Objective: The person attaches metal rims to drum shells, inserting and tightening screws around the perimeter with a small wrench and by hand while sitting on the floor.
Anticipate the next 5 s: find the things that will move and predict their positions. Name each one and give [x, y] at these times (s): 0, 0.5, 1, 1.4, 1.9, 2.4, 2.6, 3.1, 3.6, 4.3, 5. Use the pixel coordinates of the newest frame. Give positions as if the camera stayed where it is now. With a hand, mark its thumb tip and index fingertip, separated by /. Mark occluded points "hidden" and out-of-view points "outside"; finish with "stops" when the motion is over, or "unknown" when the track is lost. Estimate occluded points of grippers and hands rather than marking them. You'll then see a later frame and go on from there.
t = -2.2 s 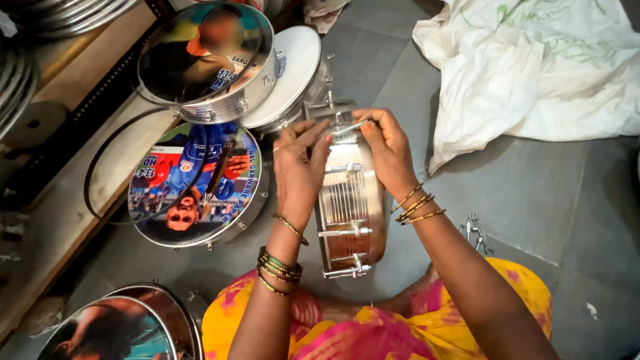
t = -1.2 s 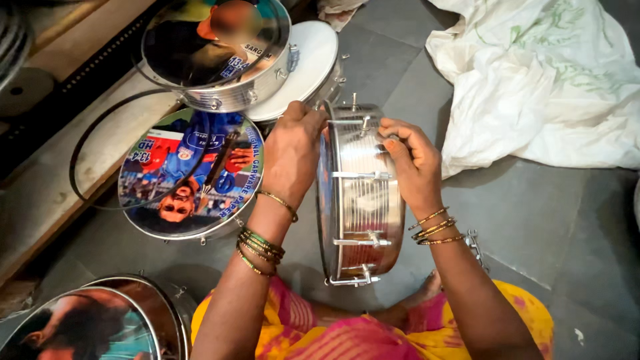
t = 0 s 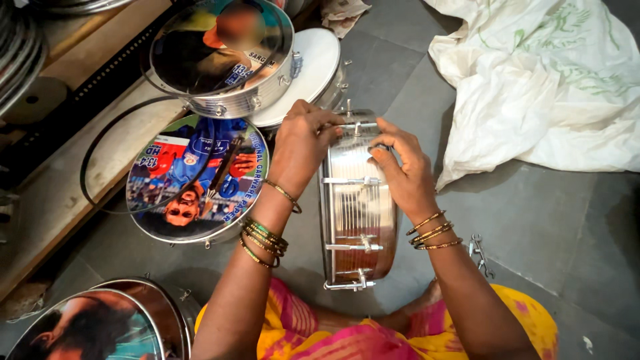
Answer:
steel drum shell with rim: [358, 200] [353, 198] [355, 198] [354, 197] [355, 201] [363, 203] [368, 213] [366, 217] [362, 216] [359, 217] [365, 216]
metal hook bolt: [352, 125] [342, 123] [341, 124] [338, 126] [351, 129] [351, 129] [351, 129] [351, 129] [376, 209] stops
small metal nut: hidden hidden hidden hidden hidden [392, 142] [391, 150] [402, 203] [402, 209] [403, 210] [397, 207]
left hand: [337, 134]/[338, 121] [311, 126]/[317, 114] [310, 131]/[314, 113] [309, 128]/[313, 124] [357, 146]/[324, 113] [358, 147]/[328, 114] [351, 169]/[333, 136] [347, 225]/[332, 175] [351, 241]/[364, 189] [358, 235]/[359, 187] [356, 235]/[360, 186]
right hand: [376, 151]/[373, 142] [369, 154]/[367, 149] [370, 156]/[367, 150] [369, 157]/[366, 150] [386, 144]/[380, 139] [388, 149]/[384, 132] [386, 158]/[384, 145] [399, 210]/[402, 196] [403, 214]/[404, 202] [406, 196]/[397, 204] [438, 232]/[404, 200]

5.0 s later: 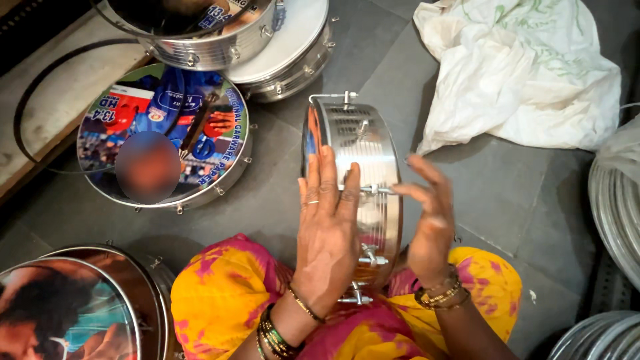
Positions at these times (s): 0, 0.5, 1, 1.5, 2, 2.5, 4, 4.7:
steel drum shell with rim: [356, 198] [349, 197] [343, 199] stops
metal hook bolt: [366, 189] [354, 187] [350, 188] [355, 190] [357, 189] [358, 191] [345, 188] [346, 191]
small metal nut: [392, 190] [376, 187] [366, 188] [374, 191] stops
left hand: [344, 217]/[354, 165] [333, 215]/[342, 164] [330, 214]/[337, 167] [333, 215]/[340, 168] [334, 216]/[342, 166] [338, 216]/[342, 167] [333, 204]/[304, 166] [334, 205]/[305, 169]
right hand: [439, 220]/[396, 183] [423, 217]/[384, 180] [412, 215]/[373, 180] [413, 218]/[381, 175] [412, 211]/[385, 174] [379, 194]/[378, 176] [373, 186]/[374, 180] [375, 186]/[372, 181]

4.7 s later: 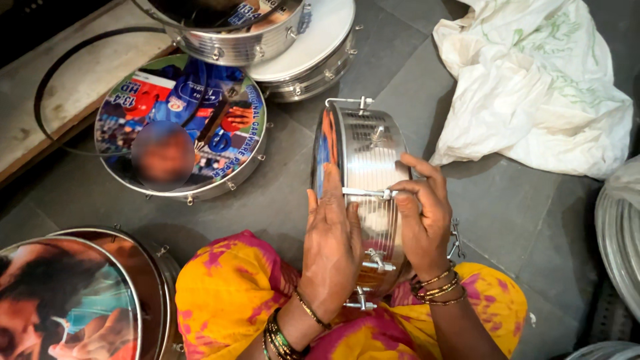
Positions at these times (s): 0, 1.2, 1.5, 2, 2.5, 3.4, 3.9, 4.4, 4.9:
steel drum shell with rim: [364, 204] [367, 204] [367, 203] [367, 203] [373, 204] [388, 211] [385, 219] [364, 205] [354, 202]
metal hook bolt: [367, 193] [376, 195] [374, 193] [374, 194] [387, 200] [423, 213] [445, 213] stops
small metal nut: [393, 194] [399, 196] [397, 194] [397, 195] [402, 198] [420, 205] [405, 231] stops
left hand: [354, 206]/[330, 168] [356, 207]/[332, 167] [355, 206]/[333, 167] [355, 205]/[333, 165] [359, 207]/[335, 167] [370, 213]/[349, 167] [370, 213]/[351, 164] [358, 189]/[346, 137] [359, 186]/[351, 126]
right hand: [397, 191]/[394, 186] [412, 198]/[406, 183] [403, 187]/[396, 185] [393, 199]/[393, 189] [398, 196]/[397, 193] [412, 199]/[414, 197] [429, 187]/[420, 173] [381, 177]/[378, 167] [367, 181]/[351, 181]

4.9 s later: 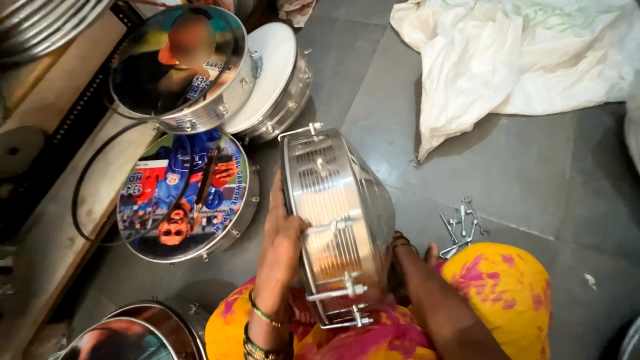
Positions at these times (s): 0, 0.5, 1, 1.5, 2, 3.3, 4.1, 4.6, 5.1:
steel drum shell with rim: [335, 225] [323, 228] [327, 217] [318, 207] [323, 200] [315, 209] [326, 217] [306, 234] [293, 238]
metal hook bolt: hidden hidden hidden hidden hidden [434, 214] [415, 169] [280, 176] [269, 191]
left hand: [301, 221]/[285, 167] [294, 237]/[274, 207] [299, 220]/[279, 190] [290, 215]/[272, 188] [291, 205]/[276, 181] [282, 201]/[267, 177] [298, 199]/[277, 175] [295, 207]/[260, 182] [286, 208]/[257, 189]
right hand: [355, 196]/[343, 200] [354, 193]/[341, 197] [393, 116]/[388, 111] [450, 223]/[447, 213] [447, 215]/[445, 212] [440, 220]/[443, 216] [420, 176]/[414, 171] [293, 187]/[301, 174] [296, 195]/[297, 178]

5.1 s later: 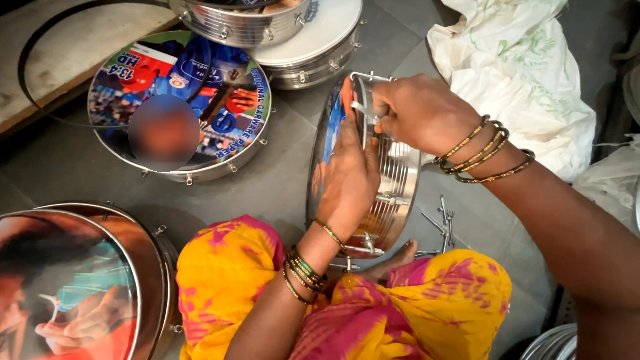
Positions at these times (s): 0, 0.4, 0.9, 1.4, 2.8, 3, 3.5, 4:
steel drum shell with rim: [367, 168] [368, 167] [376, 161] [392, 155] [408, 150] [402, 150] [409, 152] [408, 155]
metal hook bolt: [364, 110] [371, 121] [371, 113] [389, 116] [407, 112] [400, 113] [407, 118] [405, 120]
small metal nut: hidden hidden [436, 109] [431, 116] [428, 122] [427, 119] [429, 126] [429, 125]
left hand: [374, 134]/[349, 104] [373, 141]/[348, 89] [361, 131]/[338, 94] [371, 135]/[352, 101] [390, 124]/[376, 86] [383, 130]/[366, 94] [389, 129]/[375, 90] [387, 132]/[373, 94]
right hand: [379, 128]/[388, 111] [386, 131]/[391, 120] [441, 112]/[427, 102] [438, 119]/[430, 109] [435, 112]/[427, 113] [429, 121]/[425, 115] [432, 118]/[429, 118] [433, 123]/[430, 115]

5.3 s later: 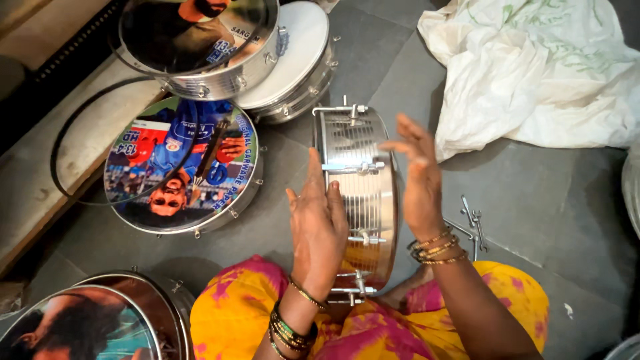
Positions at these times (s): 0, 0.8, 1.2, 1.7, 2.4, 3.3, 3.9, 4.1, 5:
small metal nut: [380, 165] [377, 162] [378, 163] [377, 162] [374, 164] [372, 165] [370, 162] [371, 164] [369, 172]
right hand: [421, 160]/[381, 150] [416, 169]/[380, 161] [419, 166]/[381, 153] [414, 167]/[379, 154] [409, 166]/[382, 150] [376, 167]/[375, 161] [373, 168]/[373, 157] [371, 173]/[371, 158] [402, 149]/[386, 138]

